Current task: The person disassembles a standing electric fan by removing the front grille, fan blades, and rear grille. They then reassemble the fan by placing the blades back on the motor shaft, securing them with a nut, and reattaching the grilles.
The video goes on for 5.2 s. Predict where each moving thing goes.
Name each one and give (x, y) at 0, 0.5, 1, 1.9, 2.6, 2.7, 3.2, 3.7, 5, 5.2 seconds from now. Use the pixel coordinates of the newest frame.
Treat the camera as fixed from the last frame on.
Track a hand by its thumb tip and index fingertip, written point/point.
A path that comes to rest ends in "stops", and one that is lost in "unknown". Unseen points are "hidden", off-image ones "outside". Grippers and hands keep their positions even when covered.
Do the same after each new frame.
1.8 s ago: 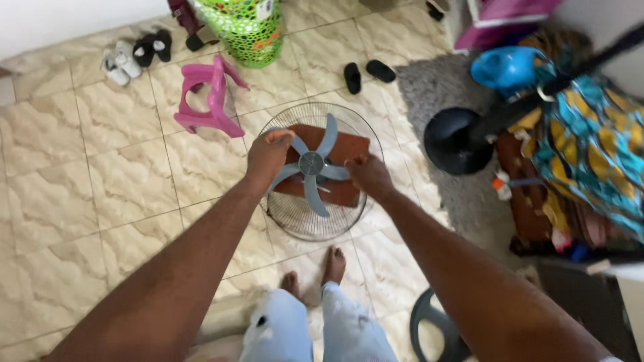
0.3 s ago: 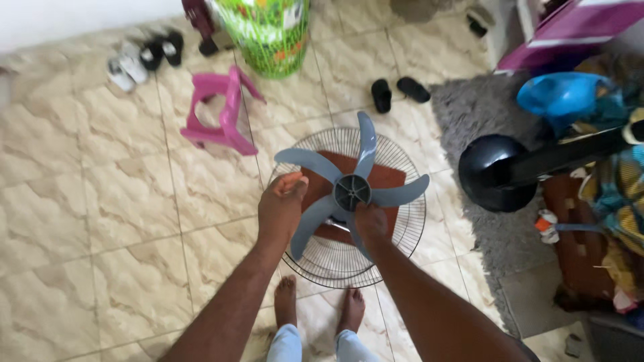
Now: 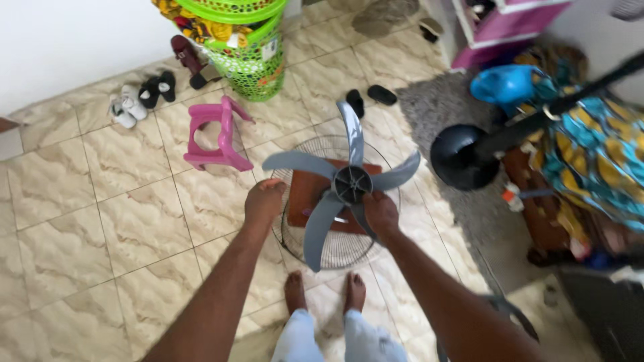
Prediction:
grey five-blade fan propeller: (351, 183) (374, 216) (443, 314) outside outside outside outside outside outside outside
left hand: (283, 186)/(282, 184) (345, 222)/(357, 187) (426, 289)/(405, 218) outside outside outside outside outside outside outside
right hand: (367, 194)/(366, 197) (392, 231)/(379, 234) (436, 319)/(416, 323) outside outside outside outside outside outside outside

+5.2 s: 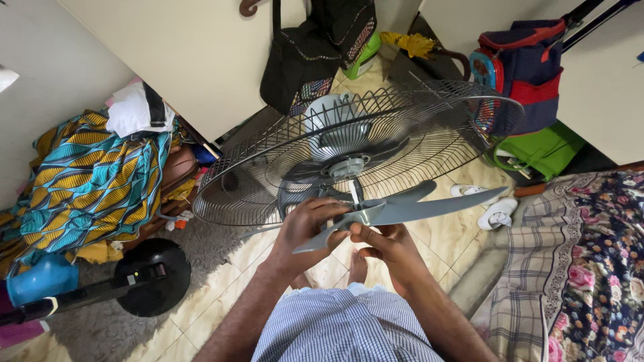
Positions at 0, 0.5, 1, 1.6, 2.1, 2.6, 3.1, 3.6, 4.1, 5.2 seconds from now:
grey five-blade fan propeller: (363, 215) (361, 212) (355, 195) (359, 191) (358, 199) (371, 200) (372, 209) (369, 203) (373, 201) (382, 258)
left hand: (353, 236)/(347, 211) (352, 230)/(352, 204) (351, 213)/(343, 190) (351, 215)/(341, 187) (352, 222)/(340, 202) (351, 232)/(344, 237) (337, 238)/(327, 221) (345, 222)/(337, 209) (323, 222)/(315, 215) (332, 361)/(312, 341)
right hand: (356, 229)/(357, 222) (359, 217)/(362, 216) (355, 199)/(360, 200) (355, 218)/(364, 198) (359, 214)/(378, 194) (368, 216)/(397, 183) (385, 214)/(399, 210) (385, 205)/(396, 196) (391, 205)/(402, 198) (361, 305)/(357, 297)

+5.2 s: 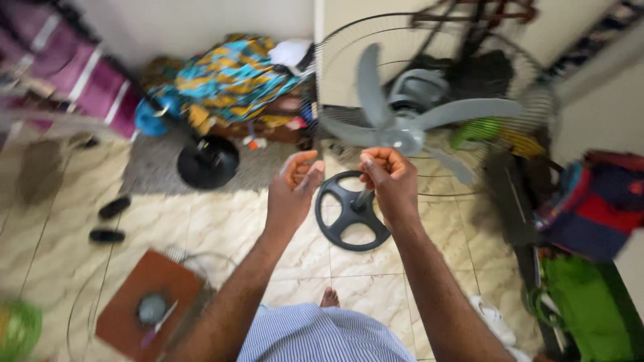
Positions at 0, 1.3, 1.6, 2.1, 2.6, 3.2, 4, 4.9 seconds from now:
small grey blade nut: (149, 310) (149, 310) (149, 310) (136, 294) (113, 292) (67, 288) (256, 210) (401, 175)
left hand: (321, 167)/(317, 155) (41, 324)/(44, 324) (39, 314)/(45, 314) (49, 305)/(55, 306) (45, 311)/(49, 313) (4, 315)/(11, 309) (218, 232)/(231, 225) (381, 165)/(388, 159)
right hand: (364, 156)/(364, 155) (70, 284)/(91, 279) (89, 282)/(95, 278) (115, 296)/(106, 297) (101, 290)/(93, 287) (32, 300)/(10, 300) (230, 232)/(237, 216) (394, 171)/(404, 163)

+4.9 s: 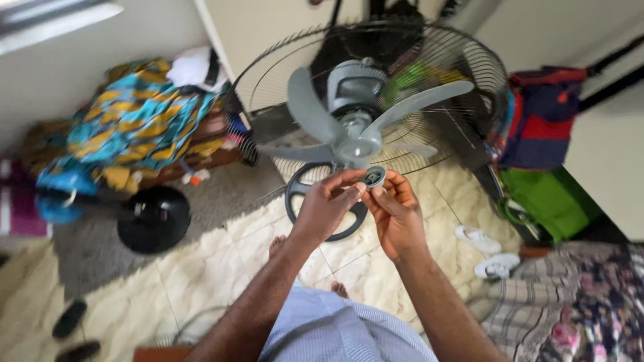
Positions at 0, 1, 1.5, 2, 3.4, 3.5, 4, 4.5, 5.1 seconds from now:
small grey blade nut: (374, 177) (363, 172) (360, 168) (358, 168) (354, 160) (354, 159) (358, 165) (350, 155) (356, 159)
left hand: (360, 189)/(363, 176) (327, 159)/(325, 133) (338, 160)/(344, 135) (336, 157)/(349, 136) (336, 154)/(344, 141) (336, 153)/(344, 143) stops
right hand: (378, 190)/(382, 175) (362, 179)/(372, 170) (356, 175)/(368, 167) (354, 175)/(367, 168) (347, 162)/(362, 157) (347, 164)/(363, 158) (352, 167)/(366, 167) (345, 160)/(354, 152) (346, 174)/(376, 157)

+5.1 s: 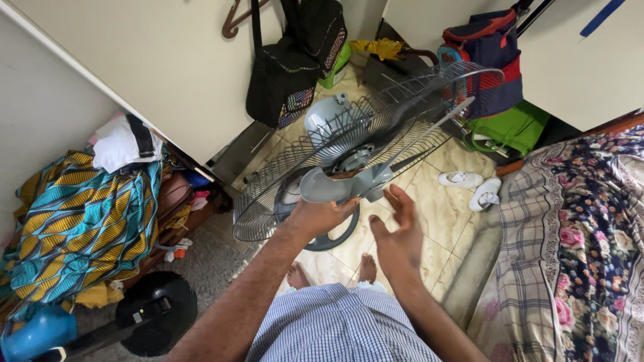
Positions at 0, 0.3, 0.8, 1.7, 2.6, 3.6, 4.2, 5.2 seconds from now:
right hand: (375, 215)/(395, 186) (407, 208)/(423, 175) (409, 209)/(417, 175) (381, 188)/(379, 194) (386, 191)/(373, 201) (377, 189)/(371, 190) (369, 195)/(373, 204) (369, 190)/(365, 203)

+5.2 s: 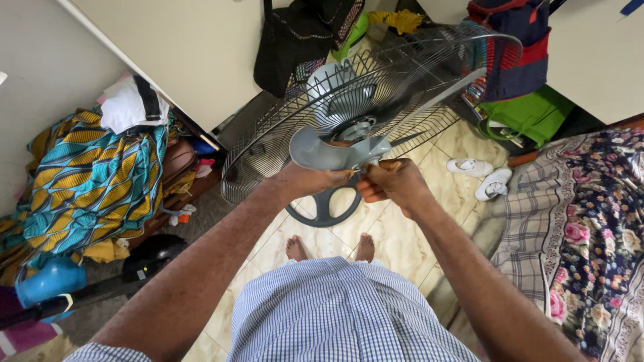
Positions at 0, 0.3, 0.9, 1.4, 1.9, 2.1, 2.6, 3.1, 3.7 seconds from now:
left hand: (348, 176)/(350, 164) (347, 177)/(352, 157) (356, 174)/(357, 159) (358, 175)/(360, 157) (325, 183)/(316, 166) (331, 205)/(319, 190) (369, 279)/(350, 268) outside outside
right hand: (367, 166)/(362, 180) (372, 166)/(359, 180) (375, 165)/(365, 180) (380, 166)/(369, 183) (401, 172)/(388, 186) (412, 183)/(399, 194) (404, 240)/(391, 245) outside outside

